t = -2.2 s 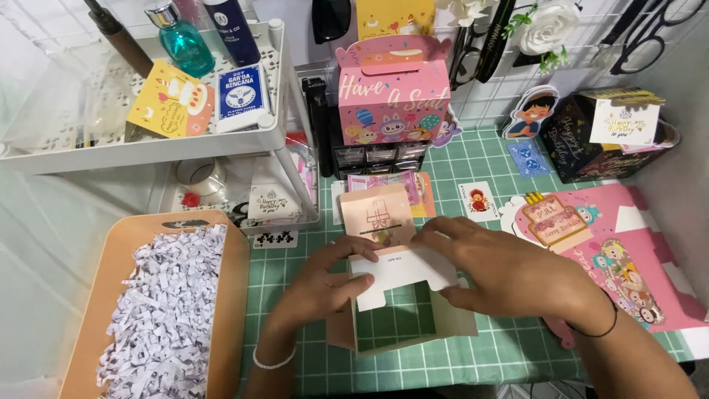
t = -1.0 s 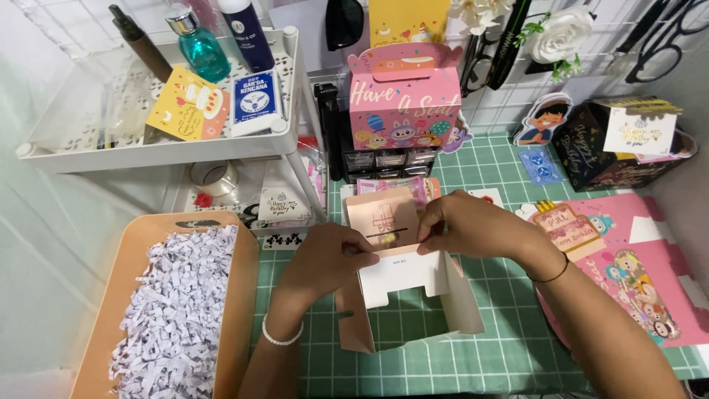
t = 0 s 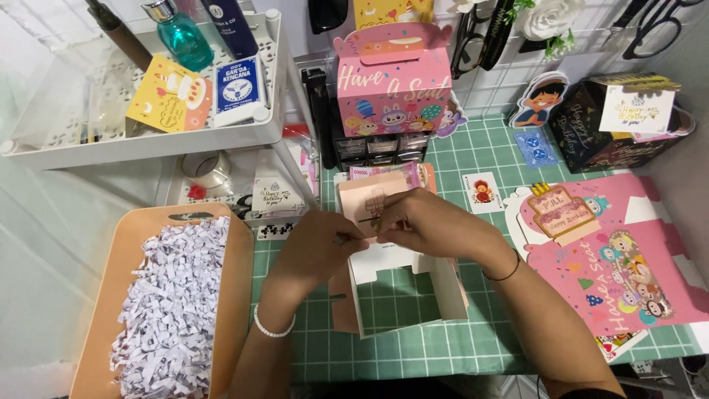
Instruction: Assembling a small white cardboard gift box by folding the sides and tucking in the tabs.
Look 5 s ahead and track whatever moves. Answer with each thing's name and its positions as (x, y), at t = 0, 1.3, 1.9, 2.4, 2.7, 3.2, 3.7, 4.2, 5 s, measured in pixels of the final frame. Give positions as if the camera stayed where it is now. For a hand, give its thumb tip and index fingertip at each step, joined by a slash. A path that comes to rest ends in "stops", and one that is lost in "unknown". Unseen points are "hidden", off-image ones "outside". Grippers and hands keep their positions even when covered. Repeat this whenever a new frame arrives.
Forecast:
left hand: (363, 241)/(369, 240) (347, 237)/(345, 246) (368, 234)/(366, 241) (380, 231)/(380, 237) (381, 231)/(379, 240) (393, 229)/(384, 248) (395, 229)/(379, 249) (391, 227)/(381, 247) (377, 236)/(378, 243)
right hand: (387, 235)/(377, 243) (380, 235)/(386, 243) (380, 236)/(380, 245) (398, 233)/(394, 239) (404, 233)/(403, 236) (408, 232)/(401, 234) (415, 231)/(408, 233) (417, 229)/(427, 236) (424, 231)/(432, 239)

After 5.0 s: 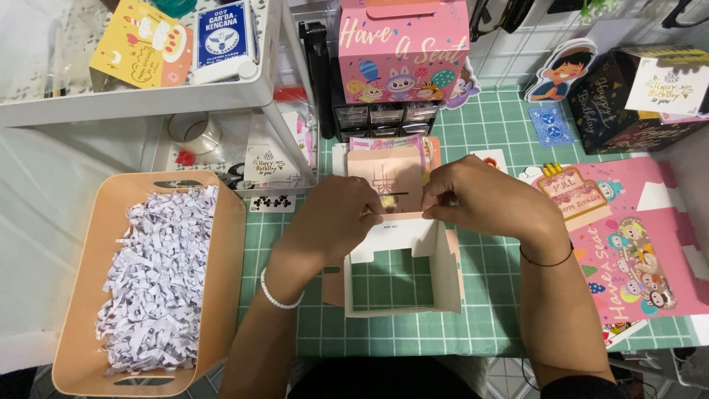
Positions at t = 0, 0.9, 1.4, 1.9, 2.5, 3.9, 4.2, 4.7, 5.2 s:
left hand: (377, 213)/(377, 221) (348, 211)/(349, 229) (347, 207)/(338, 231) (343, 203)/(336, 226) (349, 200)/(341, 223) (349, 207)/(352, 216) (357, 203)/(358, 214) (356, 206)/(358, 217) (371, 210)/(366, 223)
right hand: (428, 210)/(436, 219) (426, 210)/(436, 213) (420, 206)/(435, 214) (420, 207)/(431, 213) (416, 205)/(429, 212) (403, 205)/(406, 209) (409, 200)/(413, 208) (418, 206)/(421, 212) (433, 202)/(438, 210)

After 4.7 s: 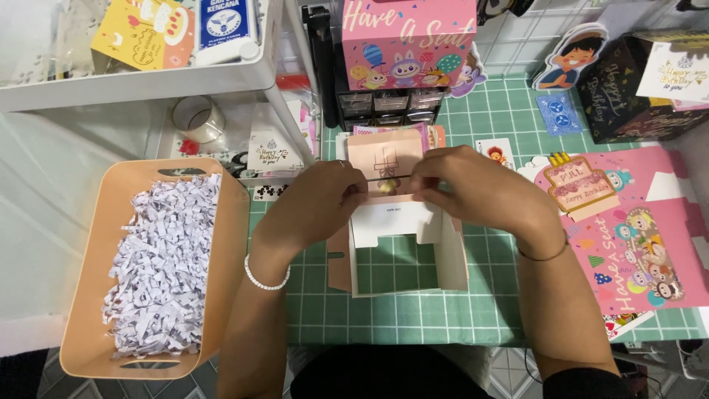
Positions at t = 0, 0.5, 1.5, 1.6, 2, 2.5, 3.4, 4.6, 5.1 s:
left hand: (359, 194)/(361, 205) (374, 197)/(369, 211) (359, 194)/(364, 202) (358, 195)/(364, 203) (377, 203)/(379, 193) (403, 257)/(408, 209) (378, 238)/(392, 209) (316, 267)/(319, 220) (346, 300)/(346, 234)
right hand: (421, 193)/(425, 200) (436, 190)/(442, 198) (421, 199)/(422, 199) (417, 212)/(414, 194) (398, 207)/(395, 193) (425, 194)/(420, 200) (429, 190)/(426, 199) (401, 199)/(393, 206) (399, 199)/(392, 206)

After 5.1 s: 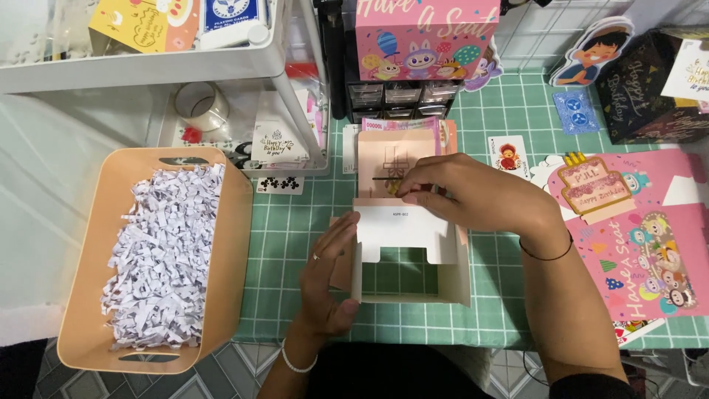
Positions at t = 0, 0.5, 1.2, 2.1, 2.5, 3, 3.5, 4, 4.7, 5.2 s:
left hand: (352, 299)/(352, 231) (351, 302)/(342, 235) (342, 303)/(346, 240) (410, 241)/(418, 201) (420, 263)/(467, 213) (411, 249)/(459, 223) (419, 277)/(468, 200) (425, 316)/(461, 201) (421, 279)/(406, 256) (421, 279)/(460, 221)
right hand: (409, 195)/(400, 202) (410, 196)/(401, 201) (385, 205)/(377, 202) (483, 225)/(474, 221) (489, 269)/(479, 263) (469, 286)/(448, 272) (454, 273)/(448, 268) (443, 271)/(446, 262) (455, 262)/(477, 294) (456, 263)/(472, 295)

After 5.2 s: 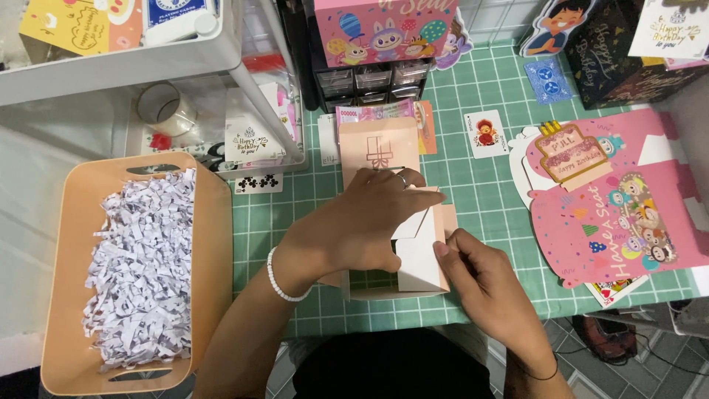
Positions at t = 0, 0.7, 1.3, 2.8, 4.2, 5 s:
left hand: (406, 265)/(440, 204) (397, 262)/(441, 201) (370, 236)/(437, 196) (374, 231)/(426, 200) (342, 208)/(341, 171) (356, 262)/(333, 213)
right hand: (440, 246)/(458, 276) (444, 268)/(461, 298) (445, 241)/(467, 276) (448, 203)/(448, 237) (442, 190)/(461, 218) (410, 201)/(419, 203)

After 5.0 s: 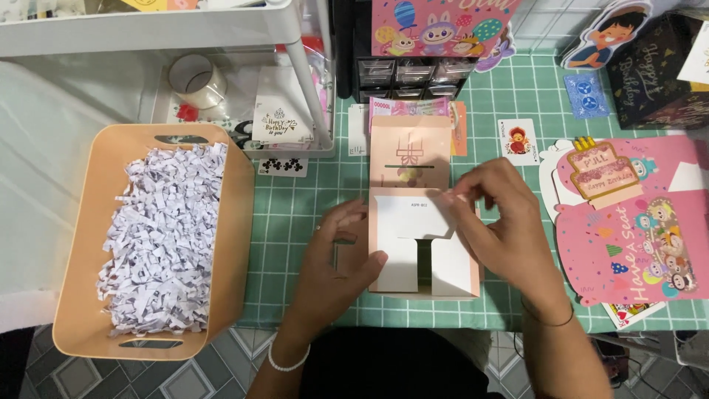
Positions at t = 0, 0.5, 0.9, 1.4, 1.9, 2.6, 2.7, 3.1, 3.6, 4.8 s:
left hand: (383, 252)/(362, 201) (383, 255)/(352, 273) (376, 239)/(351, 269) (377, 244)/(354, 274) (376, 259)/(361, 289) (373, 271)/(359, 298) (374, 271)/(359, 298) (374, 271)/(361, 297) (372, 272)/(353, 296) (375, 278)/(342, 295)
right hand: (446, 197)/(455, 200) (370, 206)/(361, 208) (369, 202)/(365, 207) (370, 200)/(366, 205) (368, 198)/(363, 203) (364, 223)/(366, 232) (363, 224)/(368, 232) (363, 236)/(369, 243) (363, 241)/(369, 250) (366, 194)/(364, 201)

